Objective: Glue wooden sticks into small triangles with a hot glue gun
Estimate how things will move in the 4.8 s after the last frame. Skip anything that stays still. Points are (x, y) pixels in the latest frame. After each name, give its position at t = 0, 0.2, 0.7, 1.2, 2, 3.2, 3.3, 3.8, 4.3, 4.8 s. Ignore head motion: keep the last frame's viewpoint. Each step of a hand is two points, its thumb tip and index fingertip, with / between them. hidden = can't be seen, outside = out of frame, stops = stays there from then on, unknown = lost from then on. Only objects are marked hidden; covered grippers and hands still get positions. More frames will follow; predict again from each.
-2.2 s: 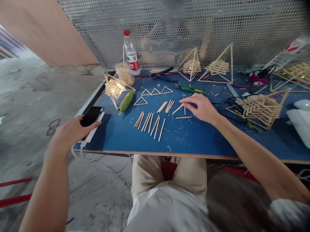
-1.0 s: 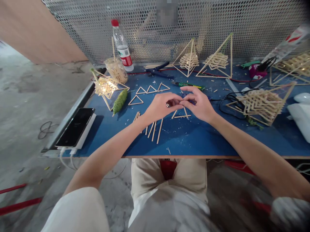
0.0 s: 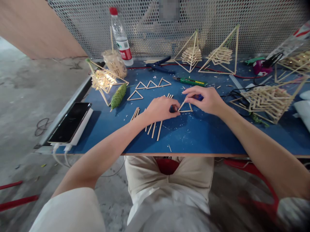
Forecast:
V-shaped pair of glued wooden sticks: (186, 104) (184, 102) (183, 85) (179, 95) (179, 93) (180, 83) (181, 84) (181, 82) (174, 76) (176, 81)
single wooden stick: (186, 111) (186, 111) (186, 111) (186, 111) (186, 111) (186, 111) (186, 111) (186, 111) (186, 111) (197, 81)
left hand: (177, 113)/(178, 110) (175, 109)/(177, 108) (176, 95)/(175, 95) (177, 90)/(176, 90) (174, 86)/(174, 89) (174, 89)/(175, 91) (175, 90)/(176, 93) (174, 87)/(175, 91) (170, 82)/(170, 85) (170, 86)/(170, 89)
right hand: (184, 100)/(181, 94) (185, 98)/(183, 94) (184, 97)/(184, 97) (184, 99)/(184, 99) (189, 92)/(184, 93) (194, 85)/(192, 87) (195, 85)/(192, 87) (194, 86)/(192, 89) (182, 112)/(187, 109) (195, 86)/(194, 82)

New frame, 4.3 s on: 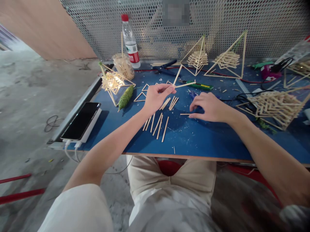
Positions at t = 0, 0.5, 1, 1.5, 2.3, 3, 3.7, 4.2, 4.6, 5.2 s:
V-shaped pair of glued wooden sticks: (181, 80) (182, 85) (187, 93) (187, 93) (187, 93) (187, 92) (174, 76) (176, 78) (184, 87) (185, 87)
single wooden stick: (188, 115) (204, 85) (201, 87) (197, 90) (197, 90) (200, 87) (184, 115) stops
blue hot glue gun: (195, 98) (195, 98) (195, 98) (195, 98) (195, 98) (195, 98) (202, 101) (216, 76) (223, 76) (222, 76)
left hand: (177, 85)/(176, 89) (176, 90)/(176, 92) (180, 95)/(179, 100) (180, 96)/(179, 100) (180, 96)/(179, 101) (179, 94)/(179, 98) (167, 83)/(168, 85) (169, 83)/(168, 87) (177, 90)/(174, 93) (176, 90)/(174, 93)
right hand: (188, 115)/(192, 112) (201, 90)/(201, 86) (198, 90)/(197, 89) (195, 93)/(195, 92) (195, 94)/(195, 93) (198, 90)/(199, 88) (209, 103)/(200, 96) (210, 84)/(204, 87) (215, 83)/(208, 96) (215, 82)/(213, 97)

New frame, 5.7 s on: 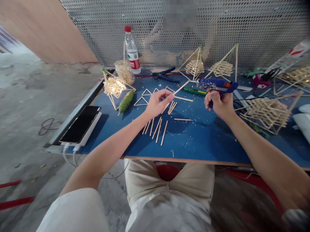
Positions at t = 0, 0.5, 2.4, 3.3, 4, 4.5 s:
V-shaped pair of glued wooden sticks: (183, 93) (170, 79) (174, 81) (171, 78) (174, 82) (184, 95)
single wooden stick: (183, 119) (183, 119) (183, 119) (183, 119) (204, 90) (203, 92)
blue hot glue gun: (216, 85) (217, 86) (214, 86) (197, 109) stops
left hand: (175, 96)/(173, 98) (164, 86)/(167, 89) (167, 87)/(168, 91) (165, 84)/(165, 90) (167, 88)/(166, 93) (175, 97)/(175, 99)
right hand: (209, 90)/(208, 104) (211, 89)/(204, 99) (208, 90)/(209, 104) (186, 117)/(187, 117) (199, 94)/(199, 98) (198, 95)/(198, 96)

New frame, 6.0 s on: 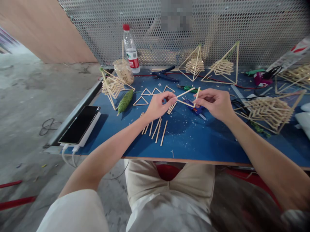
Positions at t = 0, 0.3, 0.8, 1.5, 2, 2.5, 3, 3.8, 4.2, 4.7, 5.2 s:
V-shaped pair of glued wooden sticks: (186, 97) (186, 98) (186, 98) (186, 98) (180, 87) (181, 88) (185, 91) (190, 93) (193, 94) (187, 98) (186, 100)
single wooden stick: (197, 97) (196, 98) (195, 99) (195, 98) (189, 83) (189, 83) (194, 86) (199, 87) (198, 83) (190, 89) (189, 91)
left hand: (177, 98)/(175, 102) (177, 98)/(176, 102) (178, 99)/(176, 102) (178, 99)/(176, 103) (173, 91)/(173, 95) (173, 92)/(172, 95) (176, 94)/(177, 97) (181, 97)/(182, 97) (190, 107)/(187, 104) (186, 112)/(176, 85) (186, 109)/(178, 86)
right hand: (192, 101)/(195, 98) (191, 102)/(194, 99) (191, 102)/(194, 100) (191, 102)/(193, 100) (199, 93)/(196, 91) (197, 97)/(195, 90) (192, 103)/(192, 94) (190, 102)/(191, 96) (196, 97)/(195, 99) (189, 99)/(189, 102) (189, 102)/(188, 104)

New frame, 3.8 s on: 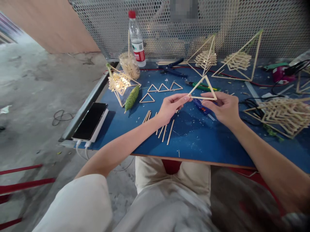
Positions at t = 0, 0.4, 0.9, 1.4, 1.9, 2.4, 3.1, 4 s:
V-shaped pair of glued wooden sticks: (200, 92) (204, 94) (196, 98) (195, 100) (195, 101) stops
single wooden stick: (211, 87) (211, 83) (201, 88) (200, 90) (199, 91) (198, 91) (199, 91) (202, 99)
left hand: (190, 96)/(191, 96) (199, 108)/(196, 103) (195, 113)/(186, 84) (194, 110)/(188, 84) (193, 114)/(189, 84) (193, 111)/(189, 86) (192, 111)/(188, 88) (192, 108)/(191, 89)
right hand: (199, 102)/(201, 95) (207, 97)/(205, 99) (199, 100)/(198, 102) (198, 102)/(197, 103) (197, 102)/(196, 104) (197, 102)/(196, 104) (198, 102)/(196, 103) (200, 100)/(200, 103)

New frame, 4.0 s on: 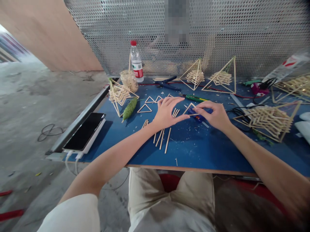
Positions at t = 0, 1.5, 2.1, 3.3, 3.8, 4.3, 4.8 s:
V-shaped pair of glued wooden sticks: (189, 111) (185, 117) (188, 109) (186, 106) stops
single wooden stick: (196, 108) (192, 115) (195, 106) (192, 102) stops
left hand: (188, 117)/(185, 100) (188, 112)/(188, 113) (185, 110)/(184, 114) (183, 107)/(182, 112) stops
right hand: (194, 109)/(194, 112) (189, 114)/(189, 115) (197, 108)/(194, 110) (195, 110)/(194, 110) (193, 111)/(194, 112) stops

